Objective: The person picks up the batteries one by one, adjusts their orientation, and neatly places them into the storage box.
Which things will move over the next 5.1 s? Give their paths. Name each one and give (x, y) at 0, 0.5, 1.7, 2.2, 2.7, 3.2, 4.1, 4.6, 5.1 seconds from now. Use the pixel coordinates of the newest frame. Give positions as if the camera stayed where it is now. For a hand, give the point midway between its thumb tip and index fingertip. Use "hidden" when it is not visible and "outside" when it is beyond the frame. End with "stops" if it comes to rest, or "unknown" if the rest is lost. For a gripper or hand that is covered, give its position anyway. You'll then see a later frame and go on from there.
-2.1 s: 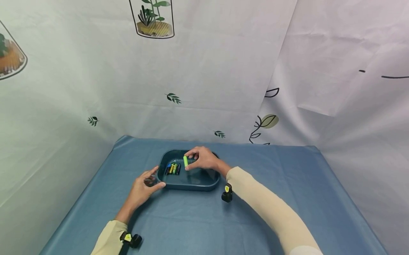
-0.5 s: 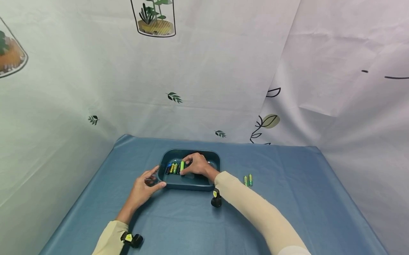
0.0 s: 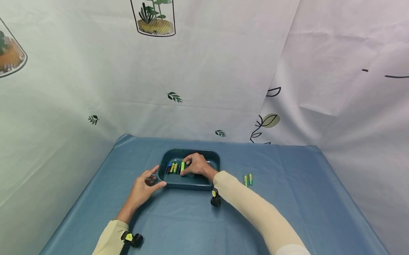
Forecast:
right hand: (177, 170) (177, 170) (205, 156) (234, 161) (249, 170) (250, 176) (248, 182) (250, 179) (248, 174)

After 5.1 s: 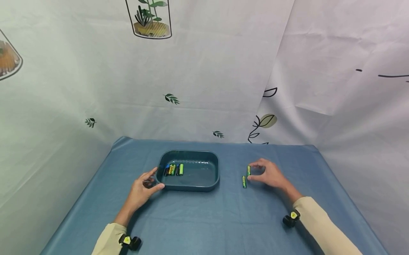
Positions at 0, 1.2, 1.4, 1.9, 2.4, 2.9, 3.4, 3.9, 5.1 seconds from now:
green and yellow battery: (249, 171) (230, 159) (225, 157) (215, 156) (206, 157) (199, 156) (193, 159) (188, 162) (185, 165)
right hand: (246, 174) (226, 161) (222, 160) (211, 158) (202, 158) (196, 159) (189, 161) (185, 164) (180, 167)

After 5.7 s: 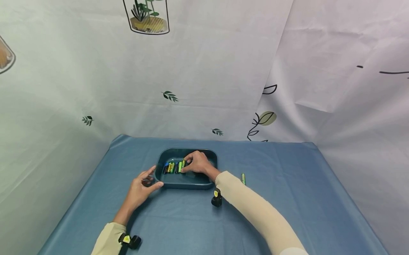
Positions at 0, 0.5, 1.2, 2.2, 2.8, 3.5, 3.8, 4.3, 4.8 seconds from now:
right hand: (178, 167) (178, 168) (177, 169) (211, 154) (233, 162) (240, 176) (241, 178) (241, 182) (241, 182)

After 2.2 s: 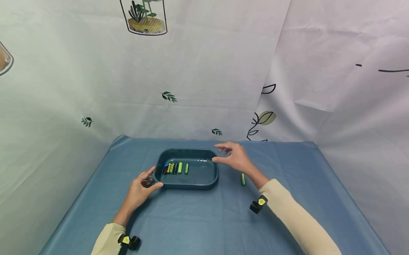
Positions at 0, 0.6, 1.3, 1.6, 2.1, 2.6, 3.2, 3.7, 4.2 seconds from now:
green and yellow battery: (243, 179) (243, 179) (243, 179) (243, 179) (243, 179) (244, 179) (244, 176) (243, 168) (237, 160)
right hand: (211, 154) (233, 162) (240, 177) (240, 178) (240, 182) (241, 182) (242, 179) (241, 170) (235, 162)

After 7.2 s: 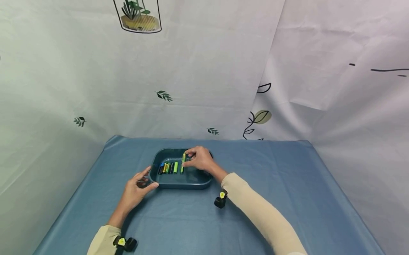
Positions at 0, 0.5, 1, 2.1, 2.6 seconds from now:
green and yellow battery: (184, 159) (184, 163) (184, 165) (185, 168) (186, 167)
right hand: (179, 161) (179, 165) (179, 167) (180, 170) (180, 170)

